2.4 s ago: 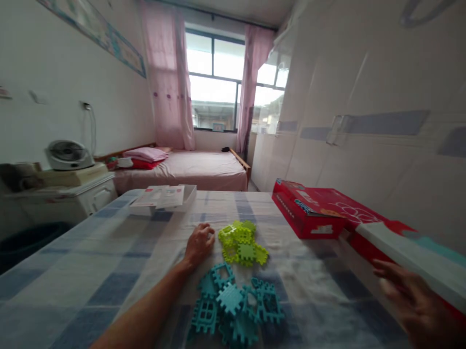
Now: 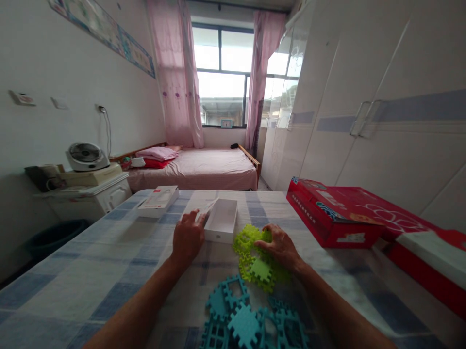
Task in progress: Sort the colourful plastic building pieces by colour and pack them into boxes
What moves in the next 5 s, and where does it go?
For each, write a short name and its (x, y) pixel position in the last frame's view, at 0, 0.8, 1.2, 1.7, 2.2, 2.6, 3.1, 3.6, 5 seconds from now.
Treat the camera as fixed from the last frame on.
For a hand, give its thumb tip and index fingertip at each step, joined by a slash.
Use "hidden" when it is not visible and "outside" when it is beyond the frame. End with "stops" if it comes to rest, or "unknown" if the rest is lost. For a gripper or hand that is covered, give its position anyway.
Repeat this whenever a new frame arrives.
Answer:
lime green building pieces: (262, 238) (224, 226) (224, 226) (224, 226) (224, 226) hidden hidden hidden hidden
bunch of lime green building pieces: (246, 241) (246, 241) (250, 237) (258, 220) (224, 220) (224, 220) (224, 220) (224, 220) hidden
bunch of lime green frame pieces: (248, 266) (248, 266) (248, 266) (248, 266) (248, 266) (249, 258) (266, 252) (275, 257) (219, 219)
left hand: (202, 226)/(208, 217) (219, 242)/(225, 240) (216, 242)/(222, 241) (216, 243)/(222, 242) (216, 244)/(223, 241) (219, 231)/(221, 223) (217, 230)/(221, 221) (217, 229)/(221, 222) (208, 223)/(213, 215)
right hand: (257, 241)/(262, 231) (243, 217)/(246, 208) (247, 246)/(251, 224) (248, 220)/(252, 218) (237, 214)/(241, 209) (248, 260)/(248, 236) (266, 236)/(265, 235) (281, 239)/(280, 243) (223, 214)/(222, 209)

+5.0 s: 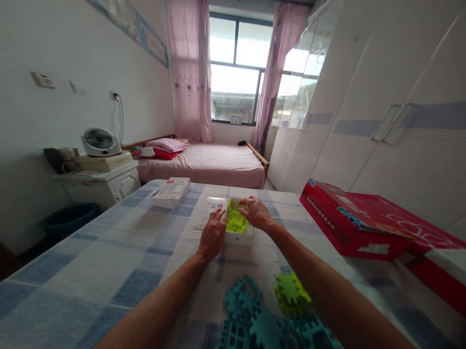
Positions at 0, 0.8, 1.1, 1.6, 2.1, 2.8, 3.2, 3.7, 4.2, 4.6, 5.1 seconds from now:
green square building piece: (288, 286) (288, 286) (288, 286) (291, 283) (292, 248) (239, 219) (239, 219) (239, 219) (239, 219) (239, 219) hidden
lime green square building piece: (302, 289) (302, 289) (302, 289) (302, 289) (302, 289) (302, 289) (307, 284) (303, 285) (284, 284) (281, 277) (238, 218)
left hand: (225, 218)/(228, 211) (226, 218)/(229, 212) (226, 219)/(229, 212) (226, 219)/(228, 212) (226, 219)/(229, 212) (232, 223)/(236, 213) (239, 231)/(243, 230) (213, 216)/(216, 208) (219, 226)/(212, 215) stops
right hand: (238, 211)/(237, 206) (236, 210)/(235, 207) (262, 222)/(259, 216) (296, 303)/(281, 271) (292, 256)/(289, 244) (288, 257)/(285, 244) (307, 283)/(302, 272) (307, 297)/(295, 274) (290, 295)/(275, 270) (288, 291)/(271, 273) (251, 224)/(250, 205)

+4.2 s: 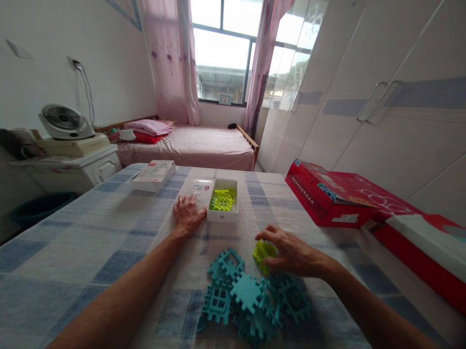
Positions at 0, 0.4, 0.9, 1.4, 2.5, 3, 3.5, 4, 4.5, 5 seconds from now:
white box base: (223, 201) (223, 201) (223, 201) (223, 201) (223, 201) (226, 206) (225, 207) (228, 206) (277, 218) (387, 273)
white lid with printed label: (199, 193) (200, 193) (201, 193) (198, 181) (227, 195) (226, 193) (224, 192) (227, 192) (281, 208) (398, 262)
lime green square building piece: (265, 253) (263, 248) (224, 197) (224, 197) hidden hidden hidden hidden hidden hidden
lime green frame piece: (262, 264) (262, 264) (262, 264) (253, 247) hidden hidden hidden hidden hidden hidden
left hand: (206, 206)/(198, 196) (205, 208)/(200, 195) (204, 207)/(197, 193) (201, 193)/(192, 182) (222, 202)/(213, 189) (219, 199)/(216, 194) (203, 198)/(215, 198) (205, 198)/(214, 198) (211, 199)/(216, 199) (211, 201)/(215, 200)
right hand: (270, 261)/(257, 242) (268, 258)/(254, 245) (236, 202)/(235, 184) (260, 257)/(252, 243) (237, 206)/(237, 194) unknown

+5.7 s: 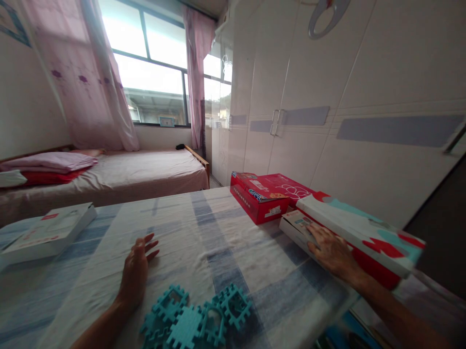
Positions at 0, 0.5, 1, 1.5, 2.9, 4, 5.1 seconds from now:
white box base: (51, 238) (51, 238) (51, 238) (51, 238) (125, 222) (186, 248) (186, 248)
white lid with red mark: (49, 227) (49, 227) (49, 227) (49, 227) (117, 216) (132, 233) (155, 235)
bunch of teal building pieces: (189, 326) (189, 326) (189, 326) (189, 326) (189, 326) (189, 326) (204, 233)
left hand: (142, 239)/(154, 238) (144, 239)/(156, 238) (145, 240)/(157, 238) (147, 240)/(160, 236) (119, 235)/(105, 222) (133, 242)/(149, 246) (150, 244)/(168, 248)
right hand: (311, 240)/(306, 227) (308, 239)/(303, 227) (305, 237)/(298, 227) (290, 240)/(285, 226) (237, 239)/(232, 233) (229, 337)/(210, 278) (208, 242)/(196, 229)

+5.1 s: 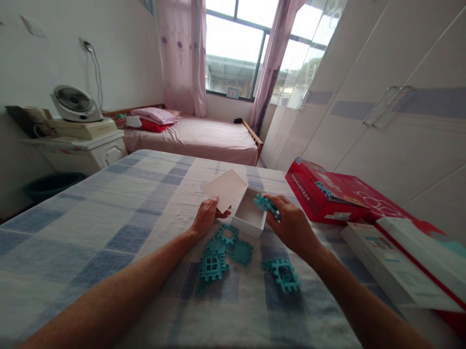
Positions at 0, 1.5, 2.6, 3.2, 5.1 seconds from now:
white lid with red mark: (226, 190) (225, 192) (219, 191) (220, 191) (216, 195)
bunch of teal building pieces: (267, 206) (250, 214) stops
bunch of teal frame pieces: (282, 273) (279, 268) (253, 206) stops
teal square and frame pieces: (234, 244) (234, 244) (238, 247) (229, 243) (250, 216)
right hand: (269, 215)/(260, 199) (284, 283)/(279, 264) (245, 260)/(244, 246) (232, 249)/(230, 245) unknown

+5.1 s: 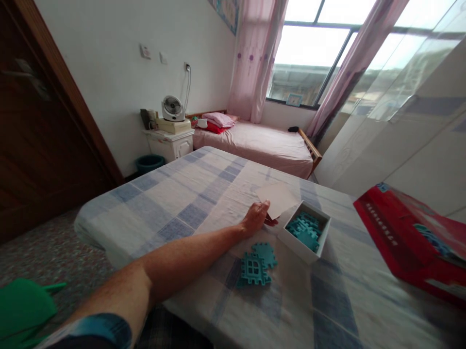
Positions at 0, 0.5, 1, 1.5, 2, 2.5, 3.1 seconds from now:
bunch of teal pieces with window piece: (256, 266) (256, 266) (256, 266) (255, 265) (250, 275) (243, 277) (307, 221)

